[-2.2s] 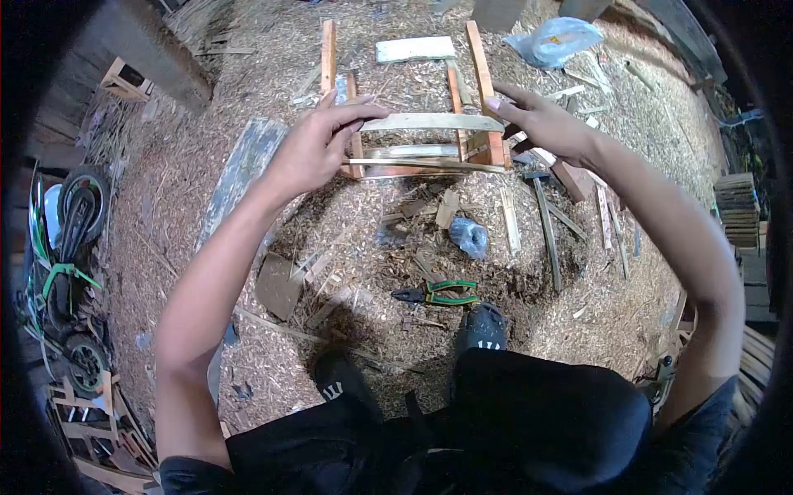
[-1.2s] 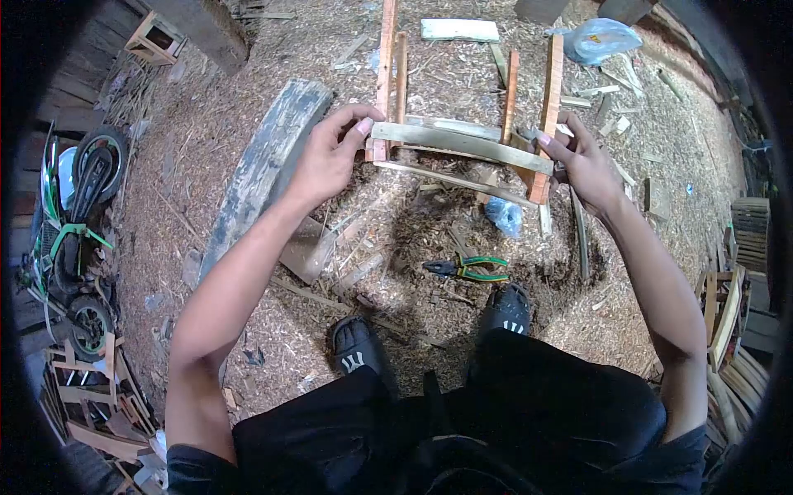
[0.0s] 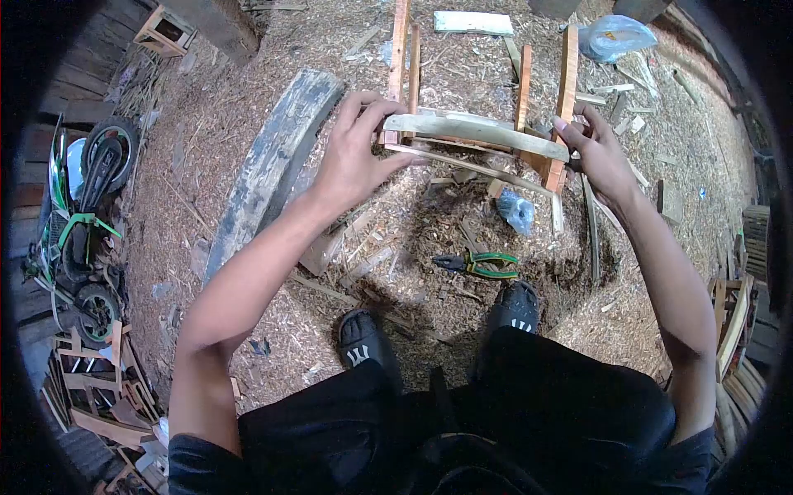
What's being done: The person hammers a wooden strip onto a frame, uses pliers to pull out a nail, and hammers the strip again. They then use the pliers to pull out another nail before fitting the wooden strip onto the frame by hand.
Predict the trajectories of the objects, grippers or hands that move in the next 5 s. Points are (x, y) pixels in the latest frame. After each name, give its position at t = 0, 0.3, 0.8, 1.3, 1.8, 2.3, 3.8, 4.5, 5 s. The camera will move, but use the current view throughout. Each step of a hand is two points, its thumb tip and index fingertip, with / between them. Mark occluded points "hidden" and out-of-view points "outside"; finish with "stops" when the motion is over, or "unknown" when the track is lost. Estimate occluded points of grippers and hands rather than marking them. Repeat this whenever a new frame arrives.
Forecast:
wooden frame with four legs: (475, 121) (474, 122) (473, 119) (476, 120) (478, 122) (479, 126) (461, 119) (462, 119) (478, 95)
pale wooden strip: (478, 131) (478, 131) (476, 133) (477, 132) (480, 139) (481, 154) (458, 179) (455, 178) (481, 115)
left hand: (415, 155)/(402, 115) (415, 154)/(403, 106) (395, 115)/(402, 103) (396, 113)/(404, 103) (404, 121)/(408, 110) (407, 146)/(408, 127) (405, 169)/(389, 176) (398, 182)/(393, 155) (411, 117)/(398, 86)
right hand: (557, 118)/(561, 118) (556, 120)/(557, 116) (551, 133)/(562, 110) (551, 144)/(565, 110) (556, 152)/(559, 116) (556, 168)/(561, 117) (517, 175)/(521, 169) (517, 189)/(519, 169) (554, 119)/(557, 106)

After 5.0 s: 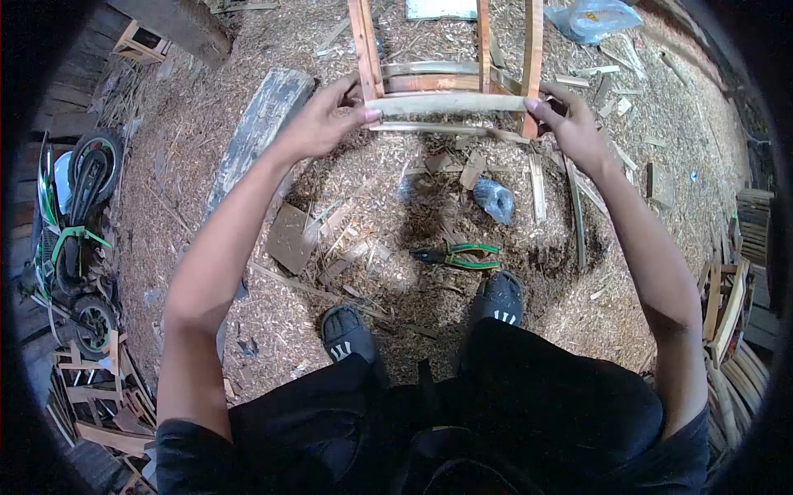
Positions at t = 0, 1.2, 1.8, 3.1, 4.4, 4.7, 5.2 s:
wooden frame with four legs: (444, 82) (436, 66) (437, 59) (439, 54) (435, 88) (426, 104) (438, 62)
pale wooden strip: (449, 103) (444, 71) (447, 57) (444, 51) (448, 6) outside outside
left hand: (374, 110)/(362, 78) (360, 72)/(363, 58) (361, 54)/(359, 44) (356, 44)/(361, 44) outside outside/(337, 7) outside
right hand: (526, 102)/(532, 88) (504, 117)/(532, 38) (508, 108)/(530, 41) (510, 110)/(523, 46) (548, 34)/(541, 15) (577, 20)/(536, 30) (591, 20)/(560, 10)

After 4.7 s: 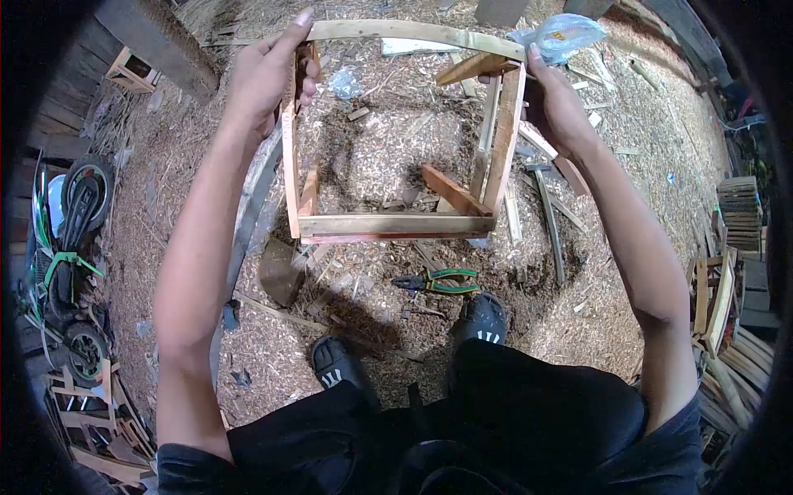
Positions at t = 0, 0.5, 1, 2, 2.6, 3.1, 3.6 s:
wooden frame with four legs: (396, 142) (405, 102) (403, 137) (395, 120) (395, 119) (397, 120) (411, 116)
pale wooden strip: (415, 31) (417, 32) (408, 197) (398, 176) (397, 174) (399, 174) (406, 172)
left hand: (312, 18)/(315, 54) (298, 29)/(308, 31) (361, 188)/(360, 155) (346, 172)/(348, 146) (325, 165)/(337, 166) (333, 167)/(342, 167) (337, 151)/(343, 161)
right hand: (533, 48)/(497, 62) (546, 45)/(518, 38) (467, 175)/(465, 154) (452, 168)/(454, 160) (451, 162)/(456, 159) (457, 162)/(454, 154) (464, 162)/(472, 161)

